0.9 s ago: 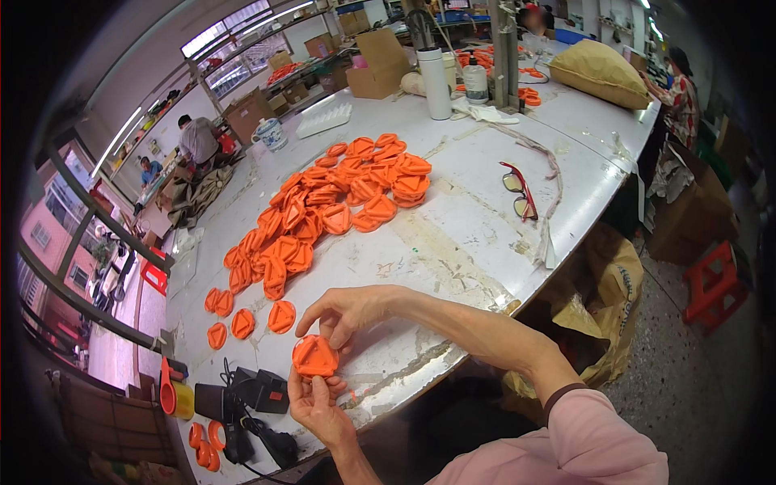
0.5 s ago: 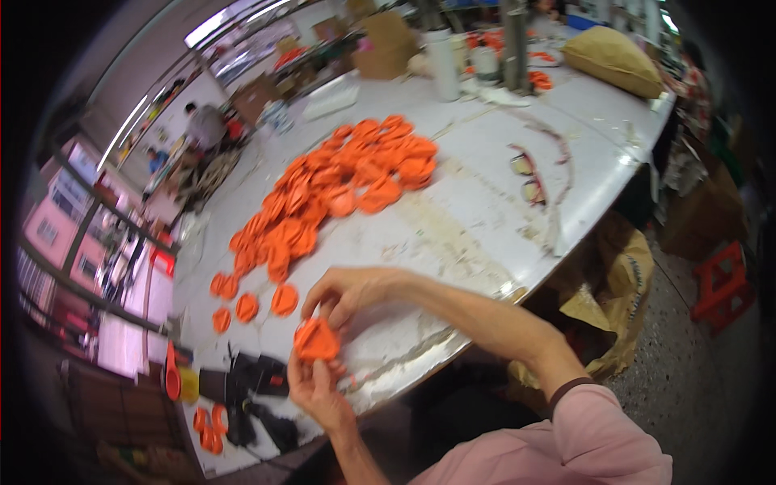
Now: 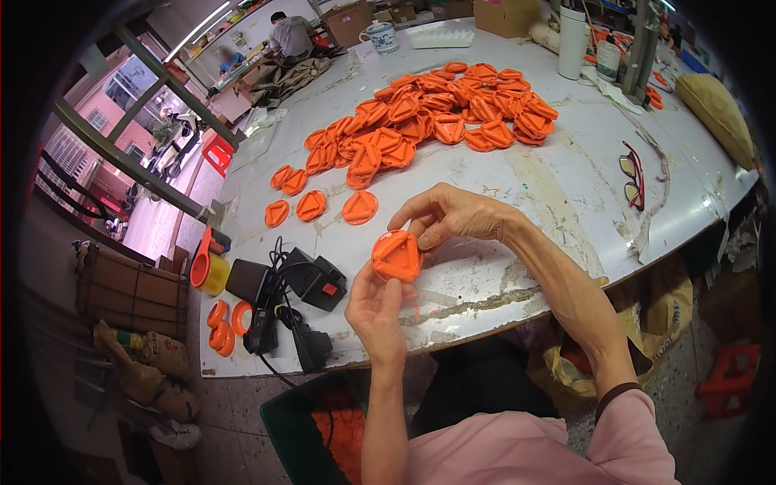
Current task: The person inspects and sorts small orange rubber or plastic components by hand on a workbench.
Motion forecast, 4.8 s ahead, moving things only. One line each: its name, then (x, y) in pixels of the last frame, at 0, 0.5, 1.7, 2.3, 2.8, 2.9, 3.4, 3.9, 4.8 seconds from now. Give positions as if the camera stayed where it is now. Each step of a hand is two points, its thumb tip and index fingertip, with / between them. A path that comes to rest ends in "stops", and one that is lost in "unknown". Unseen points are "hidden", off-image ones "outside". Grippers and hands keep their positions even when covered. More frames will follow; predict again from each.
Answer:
orange plastic disc with triangle: (396, 256) (396, 256) (397, 262) (399, 264) (399, 262) (399, 261) (402, 261) (401, 278) (402, 304)
left hand: (396, 280)/(381, 257) (386, 277)/(373, 256) (379, 275)/(373, 256) (380, 277)/(372, 258) (383, 276)/(372, 256) (386, 276)/(373, 256) (388, 275)/(374, 253) (401, 294)/(376, 266) (436, 309)/(389, 278)
right hand: (427, 248)/(397, 234) (425, 253)/(397, 233) (431, 274)/(391, 240) (428, 274)/(390, 243) (427, 272)/(390, 240) (428, 271)/(390, 239) (433, 270)/(392, 239) (434, 280)/(394, 258) (436, 306)/(400, 284)

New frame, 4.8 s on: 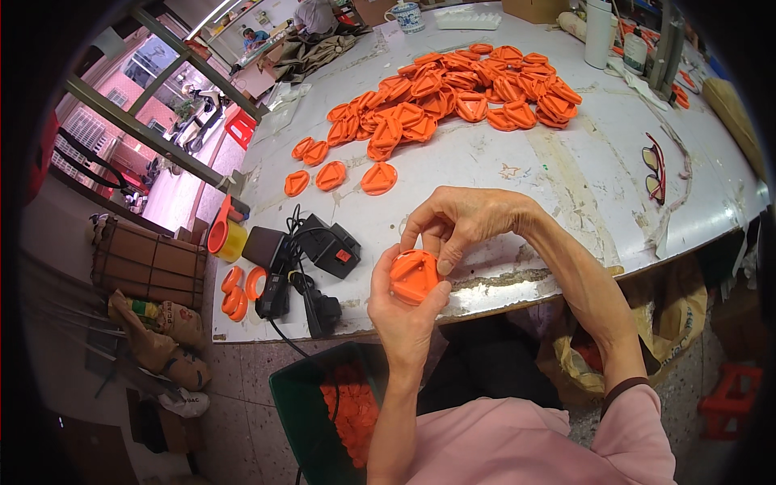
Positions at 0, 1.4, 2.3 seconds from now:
orange plastic disc with triangle: (378, 178) (372, 185) (420, 236)
left hand: (447, 283)/(402, 249) (387, 408)/(372, 397) (420, 264)/(402, 238)
right hand: (446, 279)/(412, 255) (385, 199)/(381, 175) (435, 248)/(418, 211)

